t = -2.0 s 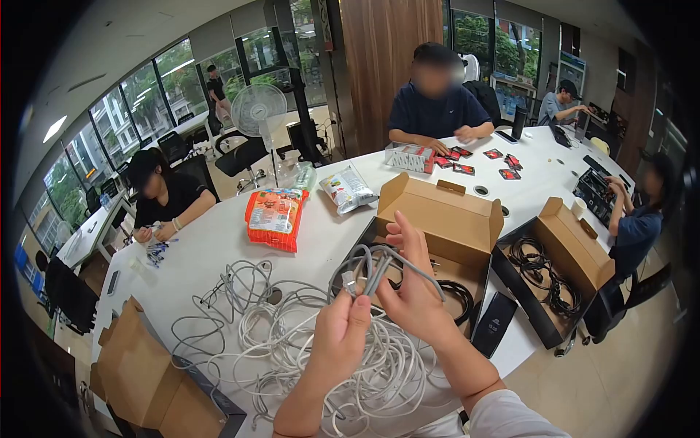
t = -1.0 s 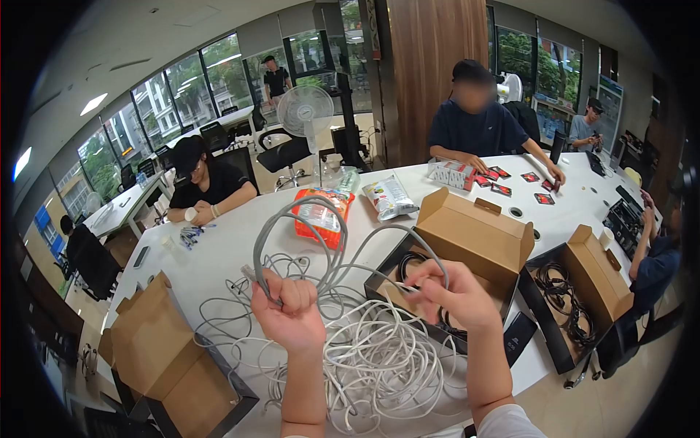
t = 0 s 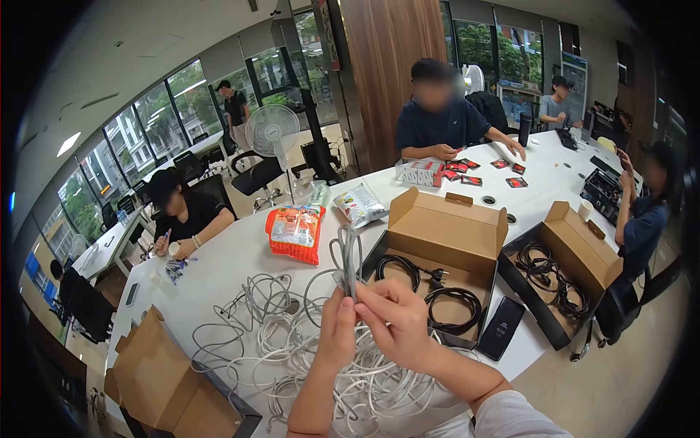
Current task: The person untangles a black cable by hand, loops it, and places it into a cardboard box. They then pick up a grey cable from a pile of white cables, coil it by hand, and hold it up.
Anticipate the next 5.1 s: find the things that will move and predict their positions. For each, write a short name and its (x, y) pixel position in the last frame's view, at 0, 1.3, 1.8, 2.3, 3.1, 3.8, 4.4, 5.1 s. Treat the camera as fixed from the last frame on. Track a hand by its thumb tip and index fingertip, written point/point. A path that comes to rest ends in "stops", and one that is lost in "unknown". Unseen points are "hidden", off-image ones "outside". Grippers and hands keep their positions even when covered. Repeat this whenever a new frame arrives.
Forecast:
grey cable: (348, 268) (370, 287) (369, 298) (375, 295) (373, 292) (301, 267) (371, 289) (366, 293)
left hand: (345, 298)/(364, 289) (300, 274)/(318, 318) (327, 298)/(341, 330) (333, 313)/(347, 337) (318, 315)/(337, 331) (243, 292)/(265, 311) (315, 282)/(326, 317) (305, 282)/(334, 301)
right hand: (358, 310)/(355, 285) (423, 254)/(400, 290) (399, 256)/(424, 284) (405, 251)/(419, 284) (399, 271)/(391, 261) (372, 290)/(353, 262) (402, 271)/(412, 238) (413, 283)/(398, 239)

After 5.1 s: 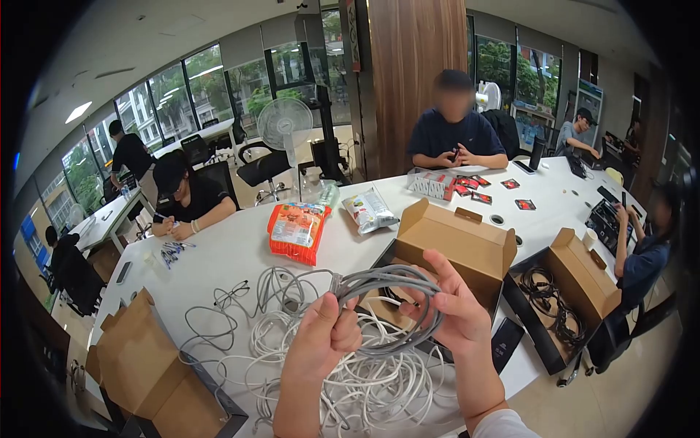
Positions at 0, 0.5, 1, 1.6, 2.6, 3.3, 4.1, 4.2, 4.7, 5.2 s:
grey cable: (387, 307) (382, 304) (376, 310) (369, 333) (390, 319) (367, 330) (369, 321) (366, 318) (387, 322) (392, 325)
left hand: (322, 289)/(351, 311) (329, 299)/(353, 268) (331, 316)/(361, 285) (346, 319)/(375, 297) (353, 322)/(367, 303) (341, 321)/(372, 299) (356, 309)/(364, 322) (359, 304)/(366, 316) (385, 346)/(364, 309) (387, 350)/(388, 340)
right hand: (439, 300)/(425, 252) (427, 296)/(429, 264) (427, 309)/(438, 286) (410, 323)/(391, 310) (410, 305)/(400, 295) (401, 328)/(383, 314) (380, 328)/(370, 293) (381, 322)/(373, 295) (410, 311)/(407, 303) (427, 315)/(417, 302)

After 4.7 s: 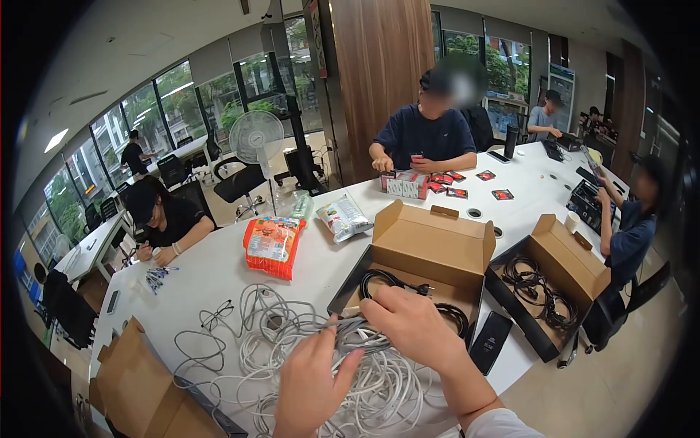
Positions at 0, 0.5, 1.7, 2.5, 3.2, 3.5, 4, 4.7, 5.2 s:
grey cable: (359, 334) (362, 338) (266, 287) (318, 290) (350, 305) (344, 306) (345, 317) (342, 327) (334, 318)
left hand: (360, 358)/(335, 322) (359, 363)/(361, 352) (214, 308)/(233, 319) (253, 298)/(273, 314) (284, 294)/(305, 317) (283, 294)/(304, 317) (291, 294)/(306, 321) (313, 314)/(330, 330) (280, 311)/(301, 330)
right hand: (381, 321)/(376, 314) (397, 324)/(384, 313) (327, 342)/(318, 343) (371, 309)/(367, 278) (388, 292)/(385, 253) (383, 293)/(380, 255) (382, 316)/(383, 274) (362, 318)/(370, 272) (370, 320)/(405, 250)

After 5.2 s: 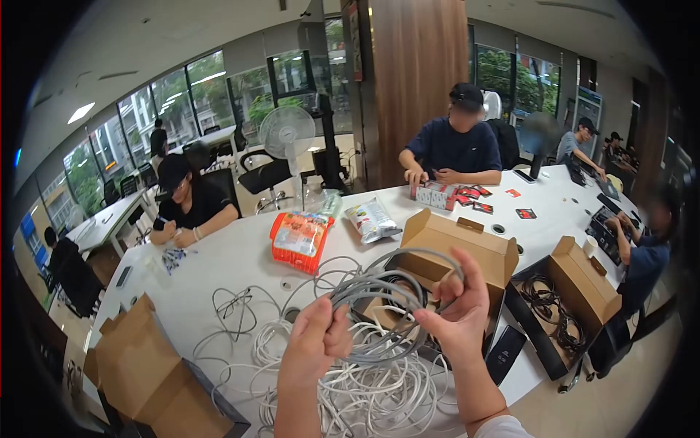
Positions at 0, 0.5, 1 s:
grey cable: (377, 312) (386, 328) (390, 324)
left hand: (324, 300)/(342, 322) (355, 320)/(366, 325) (378, 327)/(371, 333)
right hand: (413, 316)/(450, 252) (400, 329)/(412, 310) (411, 326)/(401, 298)

